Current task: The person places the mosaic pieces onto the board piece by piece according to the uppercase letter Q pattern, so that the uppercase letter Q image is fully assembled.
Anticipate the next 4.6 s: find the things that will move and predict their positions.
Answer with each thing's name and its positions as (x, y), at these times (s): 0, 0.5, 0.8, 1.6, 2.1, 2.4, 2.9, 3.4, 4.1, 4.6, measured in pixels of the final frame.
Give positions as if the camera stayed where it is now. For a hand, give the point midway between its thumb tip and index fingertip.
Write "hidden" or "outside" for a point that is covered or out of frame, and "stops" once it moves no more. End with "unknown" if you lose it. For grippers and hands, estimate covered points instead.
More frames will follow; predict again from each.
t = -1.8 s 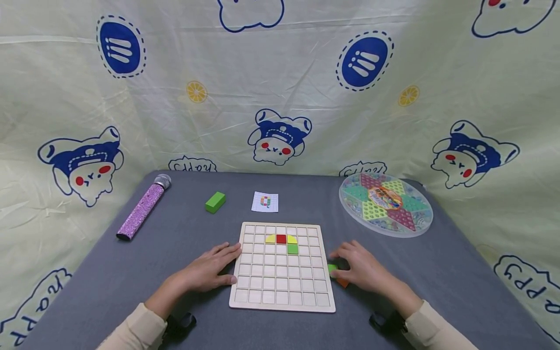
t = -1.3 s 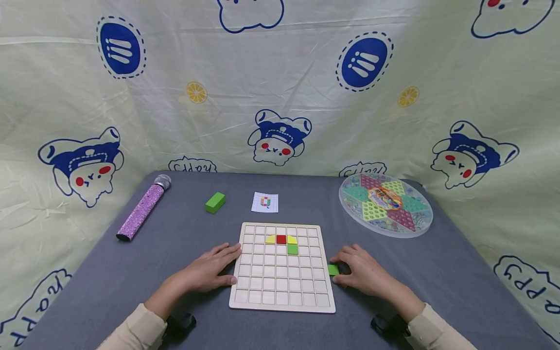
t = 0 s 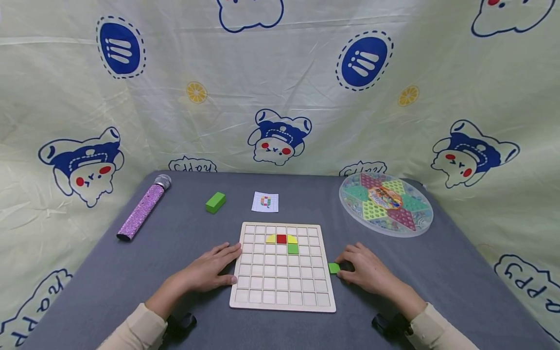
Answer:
light green square tile: (334, 267) (333, 262) (328, 256) (304, 251) (295, 249) (292, 250) (293, 256) stops
right hand: (344, 267) (344, 262) (339, 257) (316, 251) (307, 249) (305, 250) (305, 257) (306, 259) (305, 258) (316, 251)

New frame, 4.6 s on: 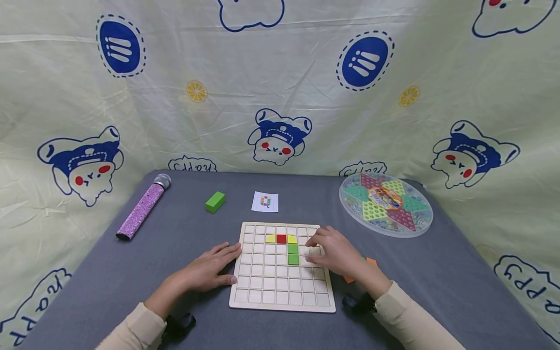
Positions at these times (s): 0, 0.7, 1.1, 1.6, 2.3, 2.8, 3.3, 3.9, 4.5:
orange square tile: (348, 280) (348, 280) (348, 279) (348, 277) (348, 277) (348, 278) (344, 274) (328, 262) (304, 250)
right hand: (316, 252) (338, 260) (346, 268) (352, 273) (358, 277) (358, 278) (354, 273) (338, 261) (316, 250)

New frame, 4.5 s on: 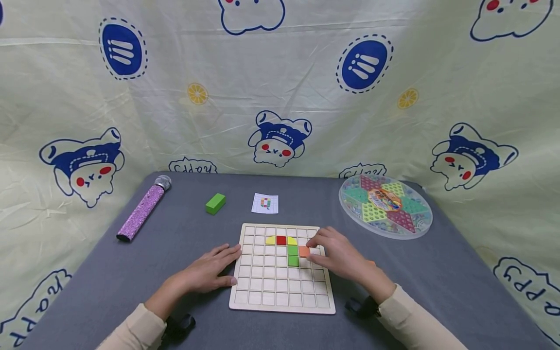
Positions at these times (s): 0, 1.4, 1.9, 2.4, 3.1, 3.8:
orange square tile: (304, 252) (276, 242) (271, 244) (271, 246) stops
right hand: (316, 251) (289, 243) (284, 244) stops

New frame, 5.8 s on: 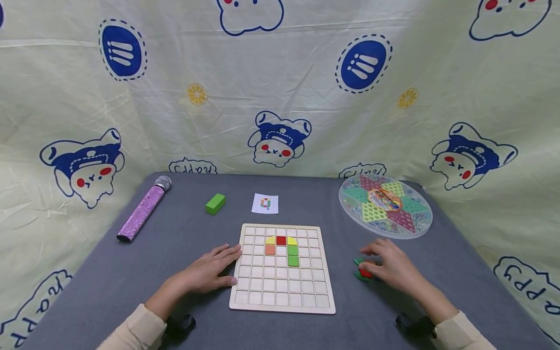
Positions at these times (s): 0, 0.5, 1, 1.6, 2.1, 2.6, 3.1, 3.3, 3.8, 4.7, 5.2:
orange square tile: (371, 265) (371, 265) (371, 264) (371, 264) (367, 259) (345, 254) (319, 253) (304, 251) (287, 249) (271, 253) (269, 258)
right hand: (368, 257) (378, 264) (379, 265) (379, 266) (377, 260) (357, 255) (329, 253) (316, 252) (299, 250) (285, 252) (283, 258)

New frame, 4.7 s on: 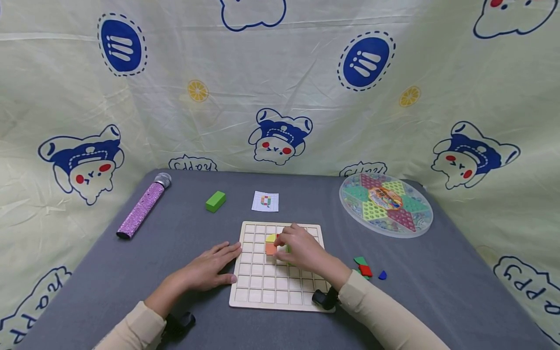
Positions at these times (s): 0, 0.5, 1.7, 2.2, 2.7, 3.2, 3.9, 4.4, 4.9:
right hand: (285, 250) (283, 256) (287, 254) (309, 250) (336, 250) (356, 253) (362, 269) (366, 274) (371, 276)

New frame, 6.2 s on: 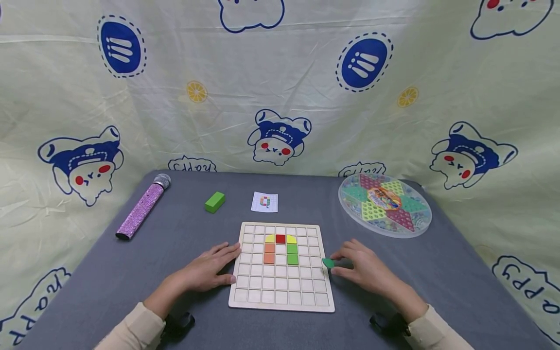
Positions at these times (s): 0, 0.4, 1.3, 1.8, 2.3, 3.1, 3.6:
dark green leaf-shaped tile: (328, 263) (305, 264) (273, 268) stops
right hand: (339, 264) (317, 264) (286, 268) stops

